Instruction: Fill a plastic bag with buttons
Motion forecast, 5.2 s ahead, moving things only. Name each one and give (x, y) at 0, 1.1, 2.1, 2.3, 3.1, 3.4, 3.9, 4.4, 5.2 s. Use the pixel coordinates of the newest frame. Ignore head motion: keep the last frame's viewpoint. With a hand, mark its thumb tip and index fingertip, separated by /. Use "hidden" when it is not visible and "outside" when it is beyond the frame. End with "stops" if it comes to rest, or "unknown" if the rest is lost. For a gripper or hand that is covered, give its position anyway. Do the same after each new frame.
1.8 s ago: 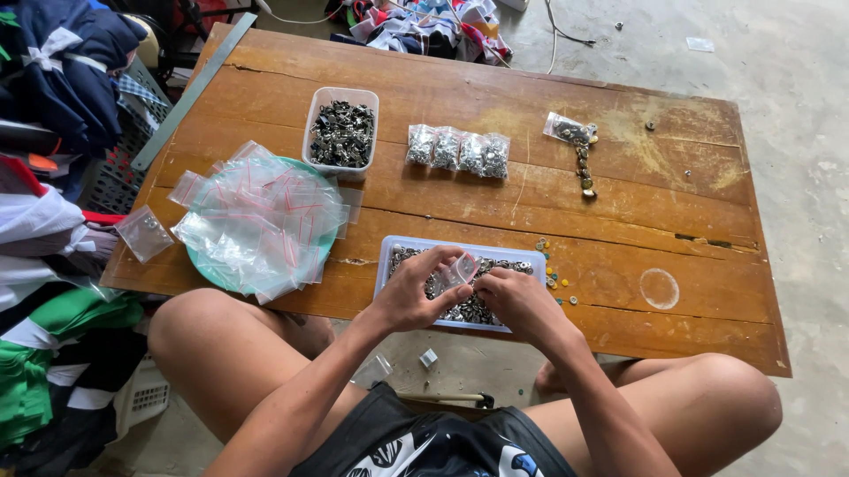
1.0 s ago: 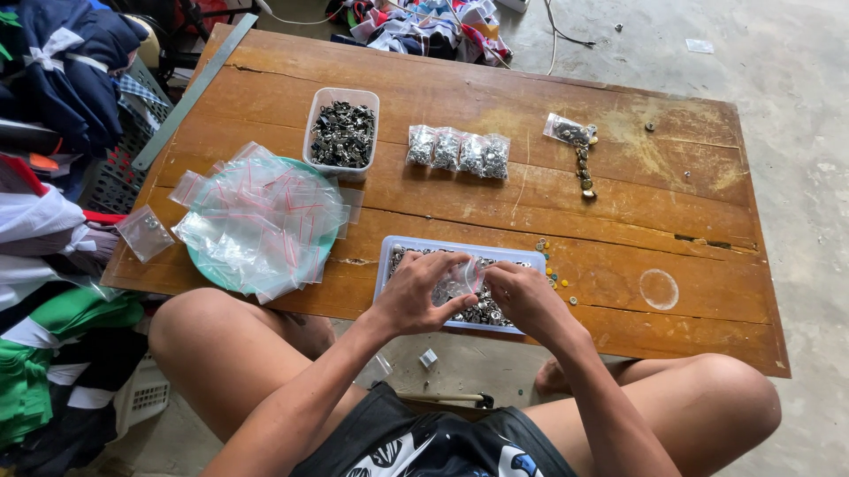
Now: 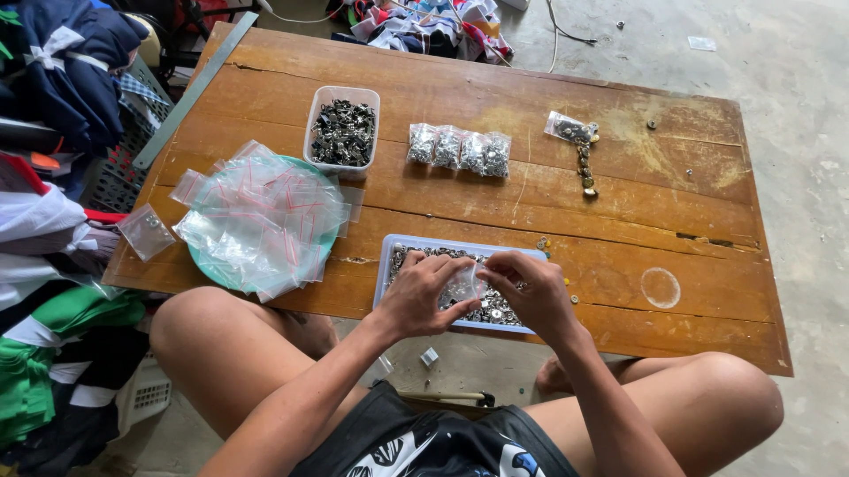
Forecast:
small clear zip bag: (460, 284) (445, 259) (455, 270) (455, 272) (460, 280) (461, 280) (457, 274) (457, 274) (426, 244)
left hand: (480, 305)/(478, 261) (464, 273)/(457, 238) (473, 287)/(463, 246) (474, 287)/(464, 247) (480, 297)/(474, 258) (479, 298)/(474, 259) (477, 289)/(468, 249) (476, 290)/(467, 250) (447, 258)/(433, 224)
right hand: (486, 273)/(485, 265) (465, 289)/(460, 266) (485, 283)/(475, 278) (491, 274)/(480, 267) (488, 272)/(477, 265) (487, 271)/(479, 264) (481, 297)/(476, 286) (491, 279)/(481, 273) (466, 290)/(461, 289)

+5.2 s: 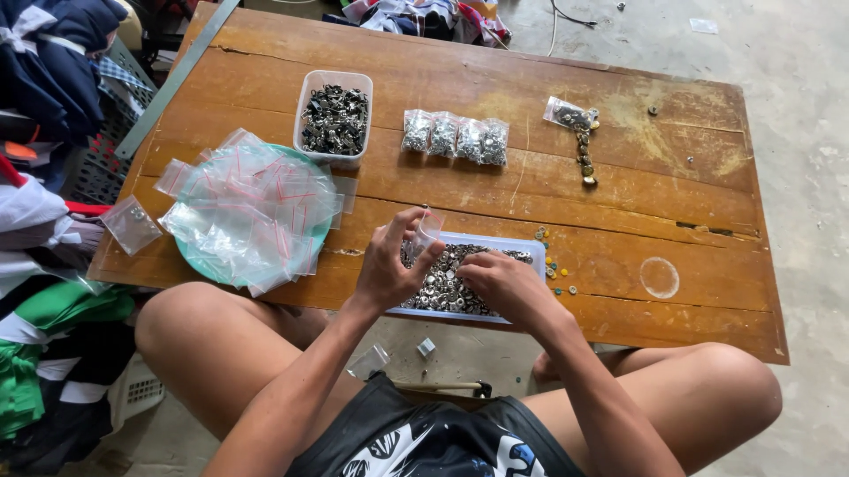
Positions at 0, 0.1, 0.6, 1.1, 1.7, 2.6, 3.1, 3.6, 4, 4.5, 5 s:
small clear zip bag: (423, 236) (425, 242) (439, 252) (447, 263) stops
left hand: (445, 249)/(430, 215) (451, 256)/(435, 220) (461, 268)/(447, 231) (465, 279)/(459, 239) (469, 283)/(463, 244) (464, 289)/(462, 250) (473, 287)/(467, 247) (469, 282)/(458, 243) (467, 277)/(453, 238) (468, 281)/(456, 242) (470, 283)/(461, 244)
right hand: (464, 282)/(459, 280) (478, 278)/(472, 277) (488, 282)/(481, 277) (487, 287)/(484, 280) (491, 281)/(483, 273) (495, 259)/(488, 243) (480, 271)/(476, 248) (505, 260)/(499, 246) (474, 284)/(467, 271) (497, 274)/(488, 266) (493, 270)/(483, 258)

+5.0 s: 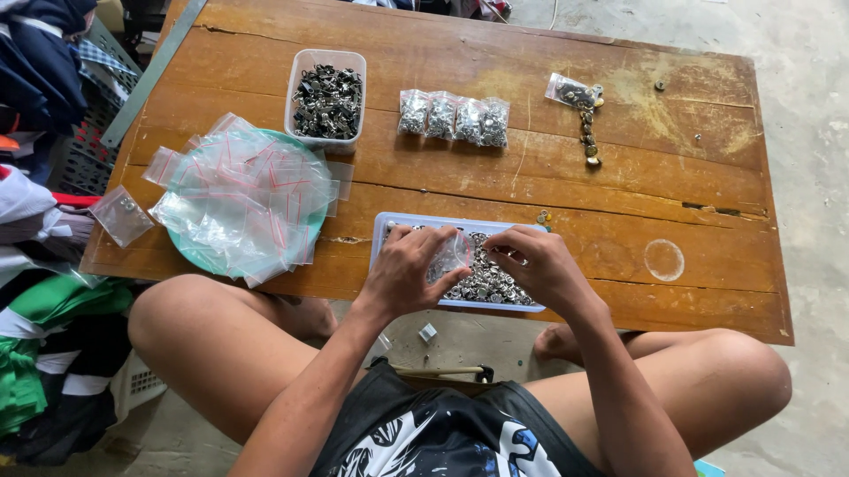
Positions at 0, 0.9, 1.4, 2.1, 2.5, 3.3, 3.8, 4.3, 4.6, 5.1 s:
right hand: (493, 257)/(482, 246) (483, 276)/(477, 261) (493, 259)/(485, 254) (491, 246)/(481, 239) (476, 272)/(471, 251) (497, 254)/(483, 240) (499, 247)/(486, 235) (506, 249)/(490, 229) (486, 258)/(479, 242) (502, 246)/(490, 231)

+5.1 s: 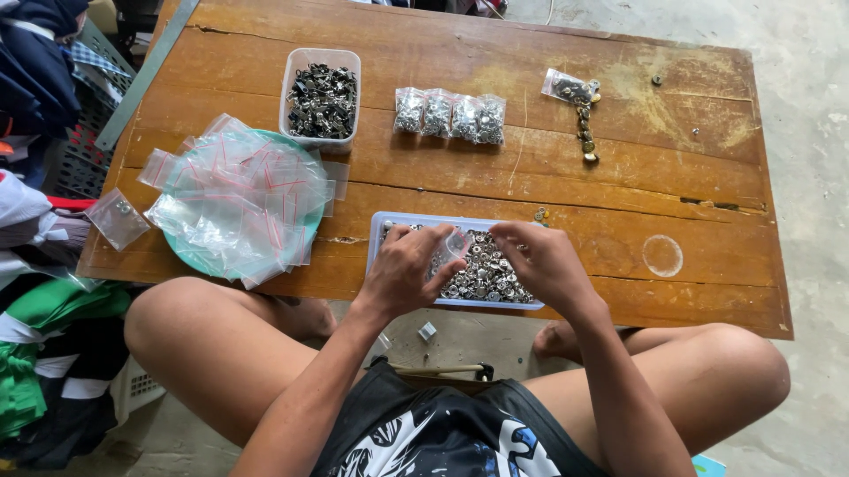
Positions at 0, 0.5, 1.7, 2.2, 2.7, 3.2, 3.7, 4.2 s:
right hand: (500, 244)/(488, 229) (484, 260)/(471, 255) (488, 241)/(482, 232) (470, 269)/(462, 259) (489, 255)/(482, 243) (502, 251)/(484, 234) (488, 252)/(473, 240) (476, 254)/(471, 239)

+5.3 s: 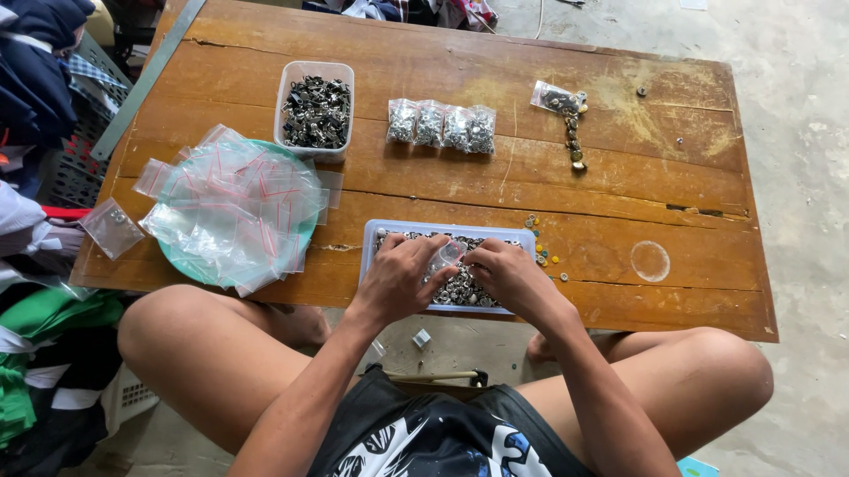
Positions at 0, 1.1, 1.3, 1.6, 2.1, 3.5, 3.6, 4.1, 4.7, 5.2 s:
right hand: (472, 272)/(466, 265) (479, 258)/(467, 250) (474, 267)/(459, 256) (474, 258)/(458, 255) (476, 272)/(466, 259) (466, 256)/(452, 248) (469, 259)/(455, 249) (472, 257)/(457, 254) (460, 275)/(461, 252) (471, 268)/(470, 270)

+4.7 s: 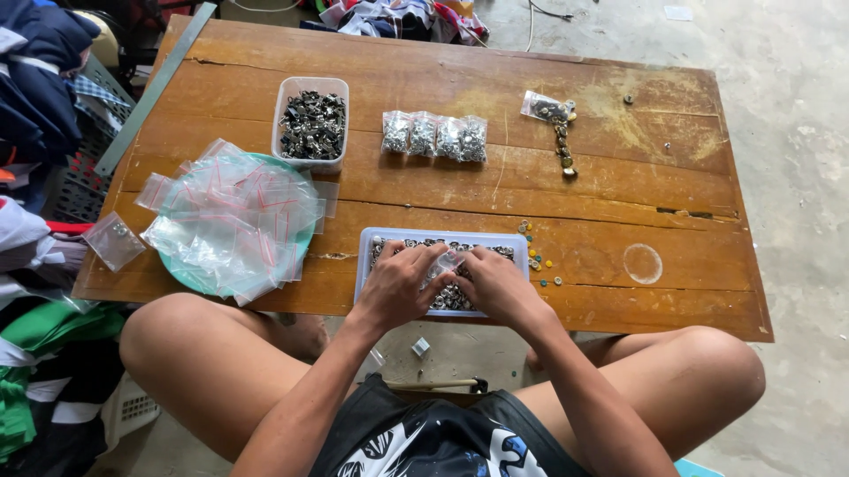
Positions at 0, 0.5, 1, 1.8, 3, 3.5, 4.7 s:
left hand: (453, 278)/(450, 247) (453, 278)/(449, 250) (453, 278)/(448, 250) (460, 288)/(455, 255) (456, 291)/(457, 251) (460, 292)/(453, 282) (474, 301)/(460, 261)
right hand: (456, 281)/(457, 259) (466, 274)/(466, 276) (478, 266)/(474, 265) (485, 259)/(466, 256) (468, 265)/(459, 259) (462, 270)/(453, 263) (466, 268)/(460, 266)

